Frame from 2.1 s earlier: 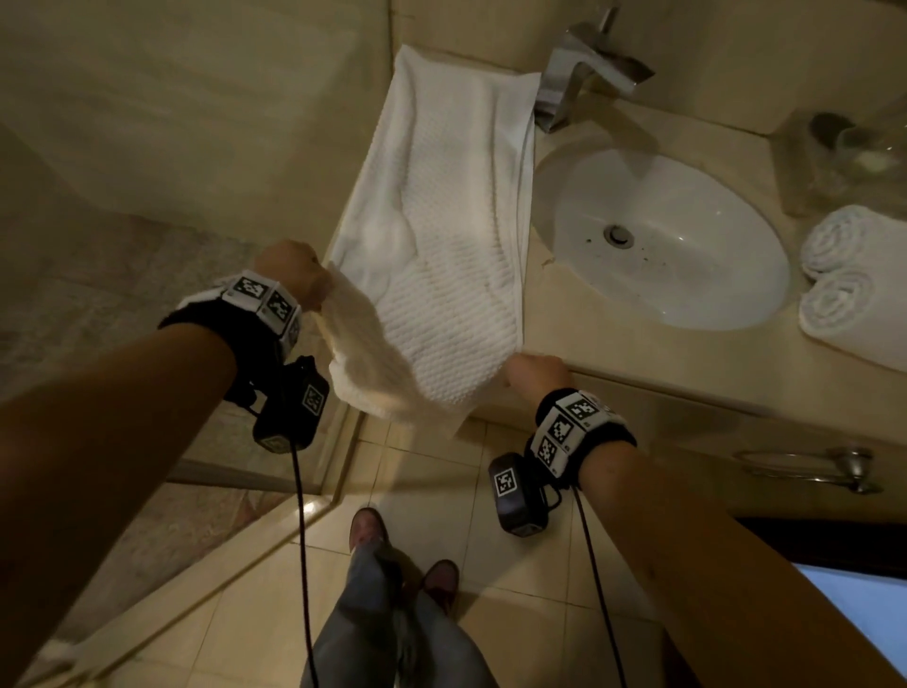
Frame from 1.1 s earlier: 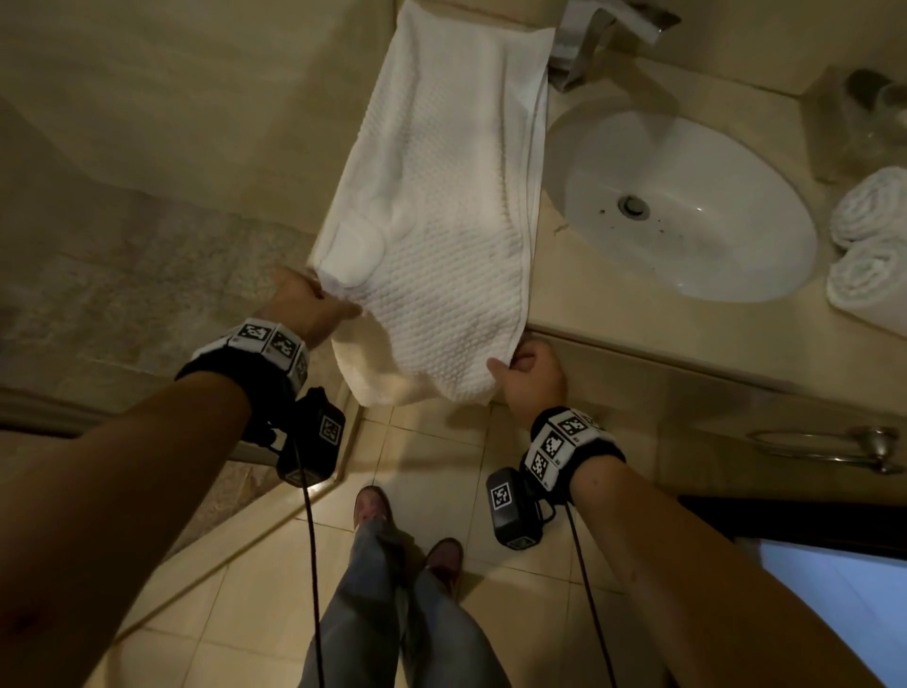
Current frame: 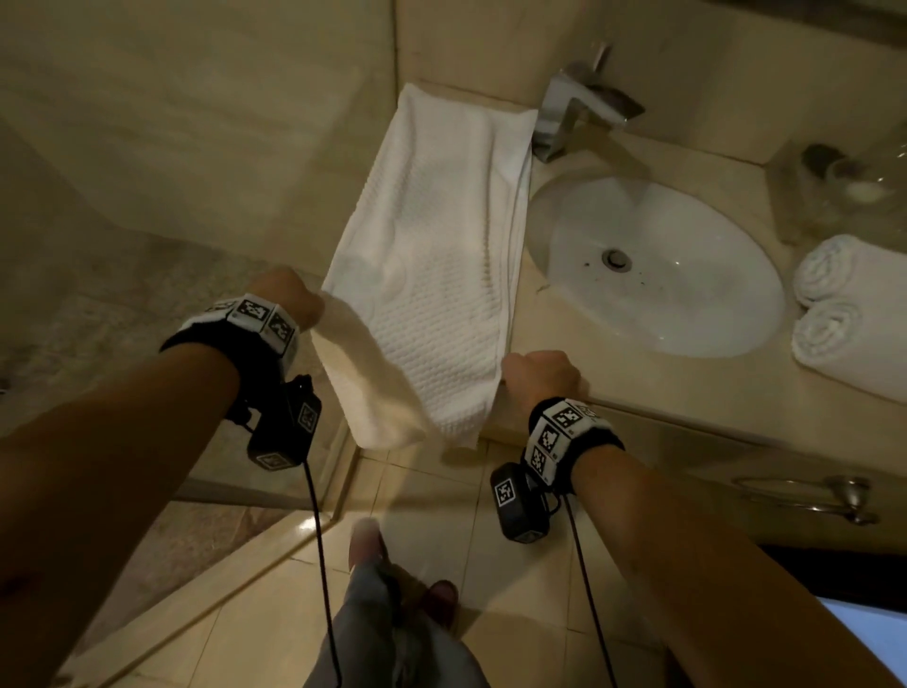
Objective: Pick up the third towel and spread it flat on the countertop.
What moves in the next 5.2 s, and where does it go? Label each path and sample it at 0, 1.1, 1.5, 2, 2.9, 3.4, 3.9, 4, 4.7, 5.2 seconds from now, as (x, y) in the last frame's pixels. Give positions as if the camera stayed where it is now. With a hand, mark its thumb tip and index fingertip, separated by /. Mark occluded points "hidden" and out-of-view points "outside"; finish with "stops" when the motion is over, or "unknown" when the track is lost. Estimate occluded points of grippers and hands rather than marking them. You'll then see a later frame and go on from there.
white textured towel: (432, 277) (440, 247) (442, 240) (451, 222) (442, 230) (448, 221) (442, 234) (442, 240) (439, 249) (436, 265)
left hand: (310, 303)/(294, 319) (394, 146)/(382, 147) (408, 127)/(387, 121) (410, 105)/(405, 106) (418, 86)/(415, 91) (415, 70)/(410, 84) (441, 134)/(442, 115) (444, 148)/(442, 125) (394, 271)/(387, 250) (330, 340)/(305, 330)
right hand: (509, 365)/(513, 385) (518, 187)/(528, 196) (515, 148)/(525, 150) (529, 135)/(523, 135) (508, 132)/(519, 131) (521, 104)/(530, 110) (476, 134)/(489, 113) (472, 155)/(487, 132) (468, 277)/(471, 247) (480, 357)/(501, 366)

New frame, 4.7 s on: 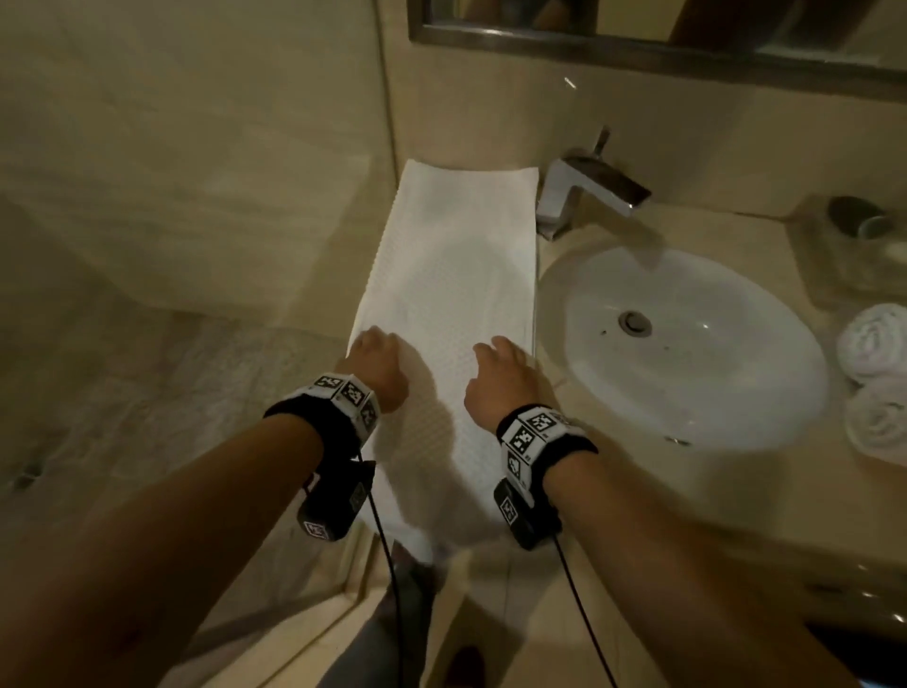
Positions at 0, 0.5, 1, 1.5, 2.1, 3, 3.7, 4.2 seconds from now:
white textured towel: (446, 348) (443, 375) (436, 375) (434, 404) (426, 431) (416, 453) (415, 435) (418, 422)
left hand: (401, 374)/(393, 349) (338, 463)/(312, 451) (373, 541)/(345, 489) (363, 587)/(356, 556) (341, 616)/(322, 597) (292, 682)/(321, 644) (320, 612)/(310, 589) (315, 616)/(334, 590)
right hand: (478, 379)/(480, 343) (497, 471)/(521, 476) (462, 538)/(486, 504) (492, 588)/(495, 583) (492, 648)/(499, 645) outside/(485, 668) (495, 621)/(507, 604) (486, 625)/(489, 598)

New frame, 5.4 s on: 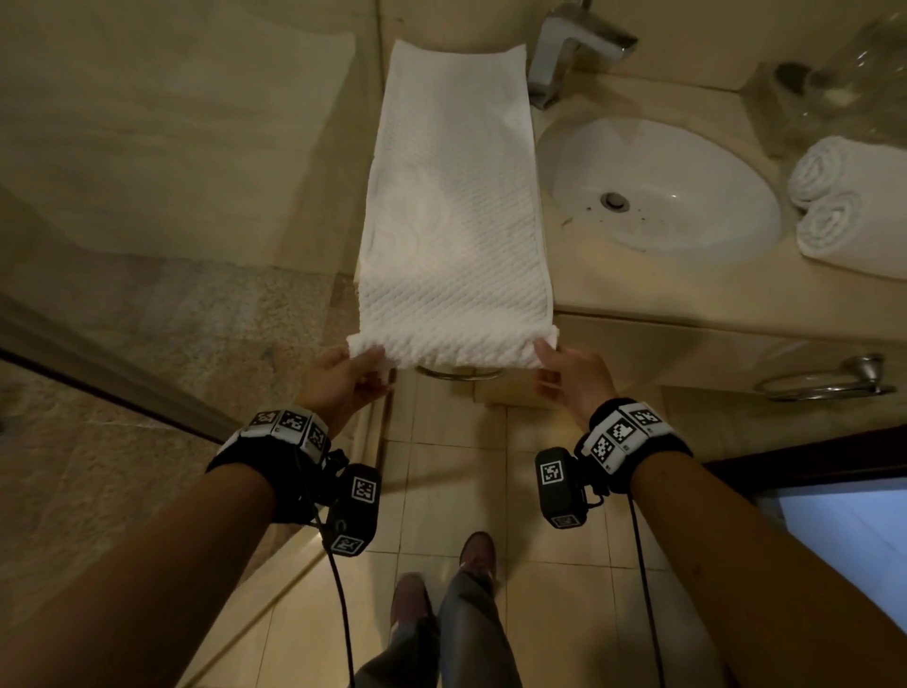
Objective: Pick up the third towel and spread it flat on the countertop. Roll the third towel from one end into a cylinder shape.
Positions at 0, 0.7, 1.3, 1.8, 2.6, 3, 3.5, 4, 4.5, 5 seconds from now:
white textured towel: (455, 220) (458, 212) (460, 189) (465, 179) (465, 171) (463, 159) (456, 142) (462, 128) (456, 147) (460, 142)
left hand: (385, 352)/(385, 351) (371, 281)/(355, 297) (374, 259)/(366, 286) (387, 229)/(360, 259) (414, 277)/(433, 212) (439, 228)/(437, 212) (431, 251)/(444, 185) (437, 194)/(439, 191) (437, 242)/(440, 190) (433, 232)/(438, 190)
right hand: (533, 346)/(532, 356) (542, 321)/(527, 310) (541, 268)/(541, 294) (533, 254)/(498, 227) (491, 270)/(485, 222) (480, 268)/(461, 206) (481, 235)/(475, 223) (478, 247)/(454, 177) (487, 217)/(466, 197) (472, 231)/(452, 176)

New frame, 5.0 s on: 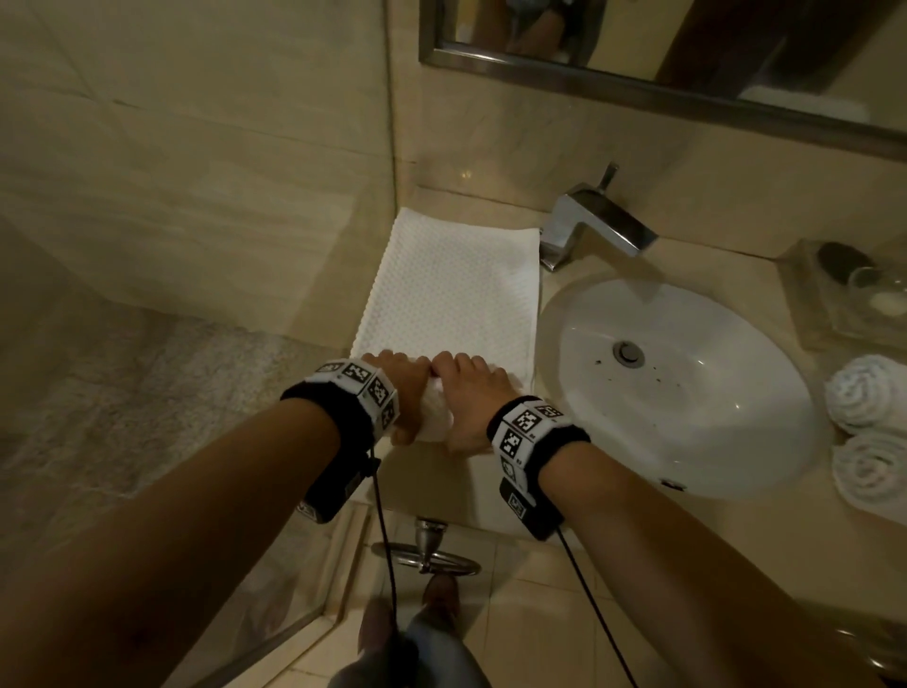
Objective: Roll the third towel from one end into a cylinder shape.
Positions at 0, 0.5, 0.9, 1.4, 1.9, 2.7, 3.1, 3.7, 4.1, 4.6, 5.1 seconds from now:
white textured towel: (446, 338) (448, 330) (453, 331) (454, 323) (453, 319) (449, 327) (452, 330) (449, 321) (455, 311) stops
left hand: (402, 443)/(419, 378) (418, 404)/(426, 368) (422, 388)/(430, 360) (420, 399)/(438, 344) (416, 389)/(437, 345) (412, 397)/(444, 332) (417, 390)/(434, 353) (430, 374)/(444, 319) (439, 338)/(445, 318) (432, 350)/(447, 298) (443, 341)/(451, 300)
right hand: (446, 445)/(434, 371) (462, 407)/(451, 363) (436, 429)/(459, 366) (464, 404)/(457, 352) (442, 384)/(445, 335) (457, 394)/(453, 350) (460, 405)/(454, 332) (453, 361)/(459, 315) (470, 354)/(457, 291) (480, 343)/(476, 307) (465, 346)/(465, 293)

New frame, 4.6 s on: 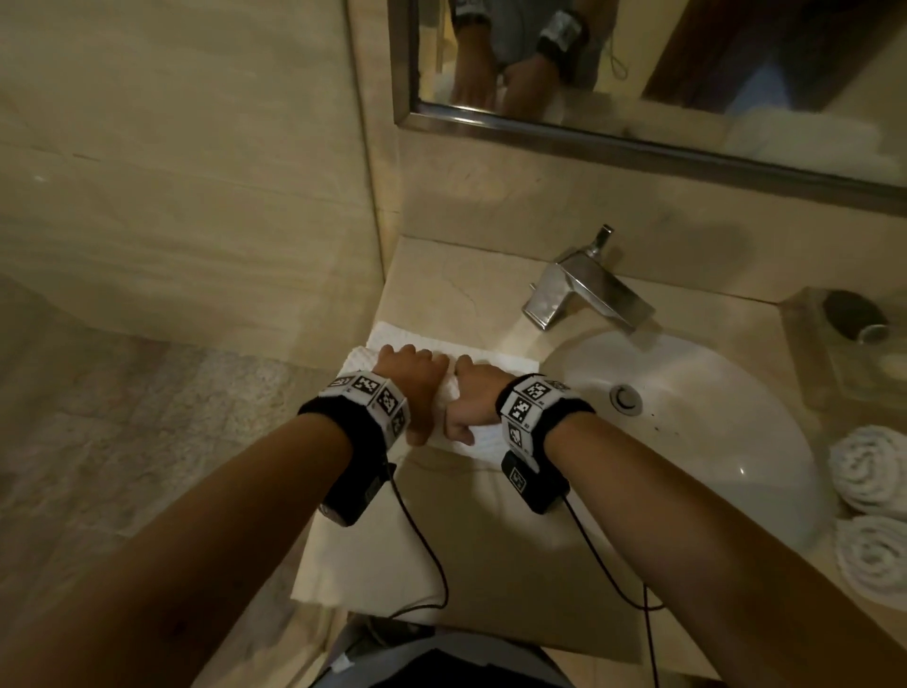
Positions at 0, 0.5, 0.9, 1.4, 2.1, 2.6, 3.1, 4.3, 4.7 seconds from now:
white textured towel: (445, 400) (444, 395) (438, 393) (458, 385) (458, 378) (459, 395) (453, 294) (458, 253) (452, 248)
left hand: (417, 441)/(432, 376) (427, 436)/(437, 376) (402, 423)/(426, 354) (414, 403)/(418, 342) (430, 346)/(372, 352) (428, 352)/(408, 373) (406, 237)/(395, 258) (419, 224)/(416, 209) (433, 276)/(437, 226)
right hand: (467, 441)/(463, 386) (451, 440)/(451, 373) (461, 420)/(456, 372) (490, 406)/(507, 365) (508, 363)/(532, 372) (500, 365)/(505, 384) (501, 273)/(524, 296) (497, 234)/(504, 210) (468, 284)/(470, 228)

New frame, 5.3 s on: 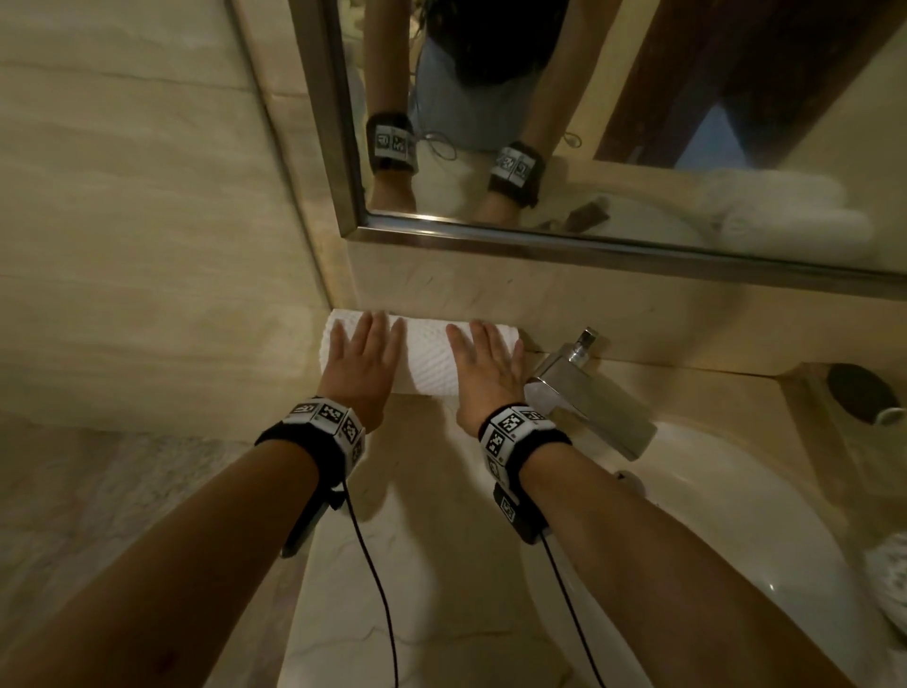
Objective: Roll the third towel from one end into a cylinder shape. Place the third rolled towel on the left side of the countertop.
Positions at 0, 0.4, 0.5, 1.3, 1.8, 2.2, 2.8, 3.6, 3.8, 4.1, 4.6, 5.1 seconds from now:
white textured towel: (421, 355) (423, 355) (423, 355) (419, 367) (418, 352) (431, 383) (416, 388) (420, 352) stops
left hand: (373, 391)/(396, 317) (384, 367)/(394, 320) (387, 367)/(397, 317) (380, 379)/(392, 327) (387, 376)/(393, 316) (429, 406)/(413, 328) (373, 452)/(338, 370) (375, 368)/(376, 333) (383, 372)/(390, 325) (382, 357)/(379, 305) (370, 380)/(382, 311) (378, 394)/(382, 308)
right hand: (475, 399)/(455, 322) (474, 383)/(459, 324) (473, 378)/(460, 323) (474, 406)/(451, 333) (469, 397)/(457, 327) (460, 412)/(469, 333) (470, 475)/(479, 413) (483, 393)/(479, 341) (464, 386)/(470, 331) (466, 371)/(486, 318) (466, 396)/(459, 320) (461, 404)/(461, 320)

